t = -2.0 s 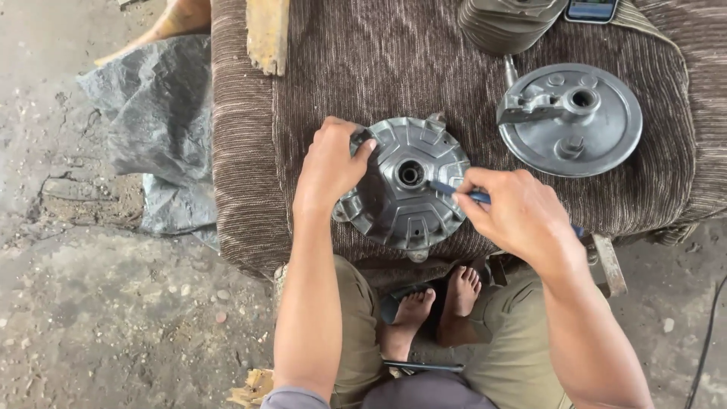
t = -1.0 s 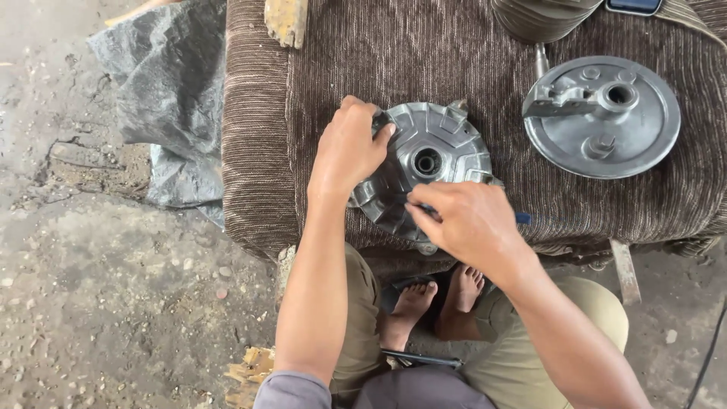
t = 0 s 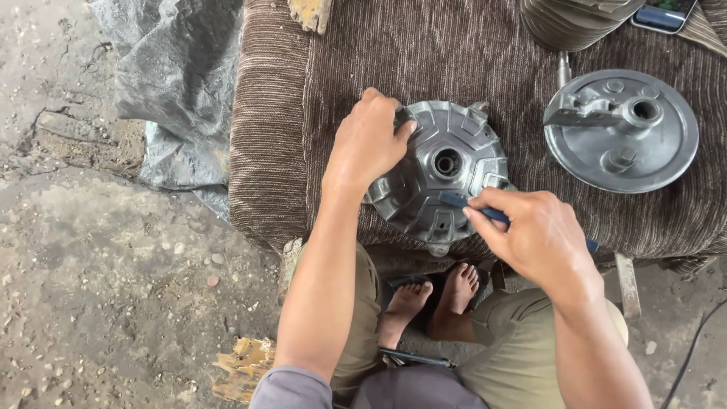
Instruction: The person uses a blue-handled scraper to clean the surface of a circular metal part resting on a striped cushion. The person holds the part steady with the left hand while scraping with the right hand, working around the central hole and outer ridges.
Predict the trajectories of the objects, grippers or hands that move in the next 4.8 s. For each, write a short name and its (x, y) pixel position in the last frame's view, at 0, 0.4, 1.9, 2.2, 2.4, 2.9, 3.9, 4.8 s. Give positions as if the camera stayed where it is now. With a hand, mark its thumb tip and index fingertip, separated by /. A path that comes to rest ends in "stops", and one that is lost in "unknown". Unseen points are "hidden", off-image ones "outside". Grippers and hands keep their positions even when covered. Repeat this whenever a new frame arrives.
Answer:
blue-handled scraper: (496, 215) (499, 244) (505, 269) (508, 266) (505, 268) (487, 285) (480, 271) (503, 227)
left hand: (410, 127)/(395, 110) (408, 131)/(395, 113) (409, 126)/(395, 120) (408, 125)/(393, 108) (408, 125)/(394, 118) (409, 125)/(394, 125) (409, 127)/(395, 132) (412, 129)/(397, 120)
right hand: (468, 214)/(473, 207) (468, 240)/(471, 240) (485, 256)/(486, 254) (485, 253)/(484, 252) (486, 255)/(486, 251) (464, 268)/(464, 264) (463, 251)/(466, 254) (475, 223)/(476, 218)

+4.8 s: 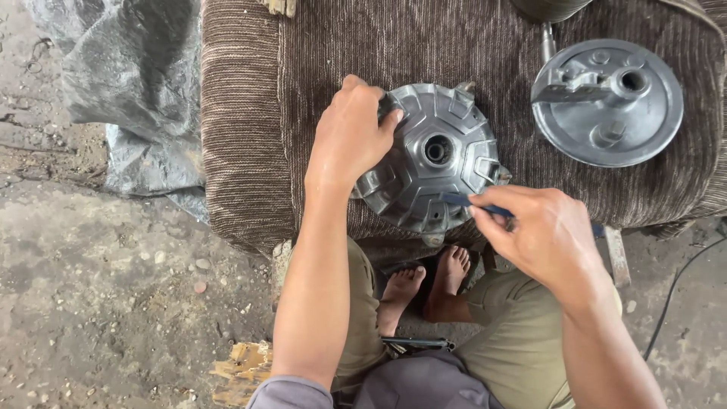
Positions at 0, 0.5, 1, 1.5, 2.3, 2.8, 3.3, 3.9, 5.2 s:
blue-handled scraper: (500, 211) (476, 208) (485, 191) (500, 185) (487, 198) (501, 168) (482, 126) (457, 107) (432, 104)
left hand: (398, 115)/(381, 106) (397, 114)/(380, 116) (398, 114)/(380, 118) (398, 116)/(381, 120) (395, 120)/(378, 103) (395, 123)/(379, 105) (395, 121)/(379, 103) (394, 114)/(386, 116) (365, 123)/(384, 111)
right hand: (472, 210)/(472, 203) (451, 206)/(452, 197) (457, 190)/(459, 181) (469, 188)/(474, 174) (473, 188)/(470, 189) (479, 165)/(476, 162) (464, 133)/(457, 132) (436, 114)/(438, 115) (430, 110)/(436, 116)

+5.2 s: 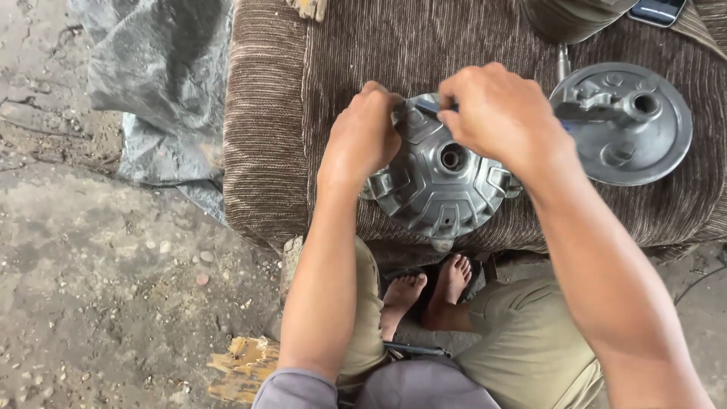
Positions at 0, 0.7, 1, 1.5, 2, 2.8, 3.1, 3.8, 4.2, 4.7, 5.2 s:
blue-handled scraper: (450, 111) (438, 103) (463, 119) (468, 116) (439, 119) (443, 115) (467, 103) (441, 118) (519, 143) (518, 149) (511, 159)
left hand: (383, 126)/(402, 115) (374, 131)/(388, 102) (377, 131)/(381, 97) (368, 128)/(384, 101) (373, 122)/(384, 96) (369, 124)/(382, 98) (370, 123)/(382, 99) (369, 125)/(384, 96) (367, 128)/(383, 92) (369, 117)/(383, 89) (371, 113)/(385, 89)
right hand: (448, 117)/(453, 123) (443, 109)/(444, 120) (460, 132)/(463, 146) (453, 128)/(457, 130) (427, 136)/(429, 136) (432, 135)/(433, 137) (449, 126)/(449, 120) (426, 136)/(427, 131) (486, 149)/(489, 146) (502, 160)/(496, 167) (500, 166)/(495, 171)

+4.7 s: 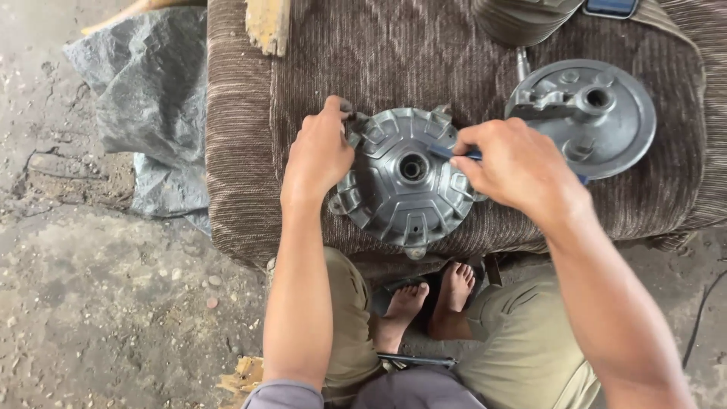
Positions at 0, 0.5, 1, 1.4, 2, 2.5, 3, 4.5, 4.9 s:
blue-handled scraper: (475, 156) (471, 166) (463, 174) (460, 196) (464, 210) (463, 216) (467, 234) (480, 232) (475, 186)
right hand: (460, 168)/(457, 175) (461, 173)/(459, 179) (451, 178)/(450, 179) (453, 196)/(447, 193) (447, 205)/(441, 202) (448, 208)/(442, 207) (448, 227)/(444, 225) (460, 218)/(456, 217) (462, 182)/(457, 183)

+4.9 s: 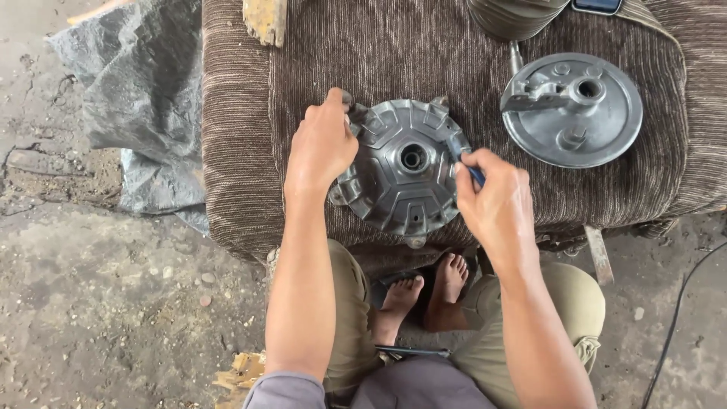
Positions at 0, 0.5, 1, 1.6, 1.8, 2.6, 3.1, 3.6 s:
blue-handled scraper: (475, 174) (474, 171) (462, 199) (460, 199) (462, 230) (460, 194) (462, 218) (471, 239)
right hand: (462, 169)/(456, 171) (462, 167)/(457, 167) (450, 196)/(445, 195) (449, 195)/(443, 196) (448, 218)/(444, 216) (442, 183)/(444, 185) (444, 208)/(445, 205) (452, 228)/(455, 224)

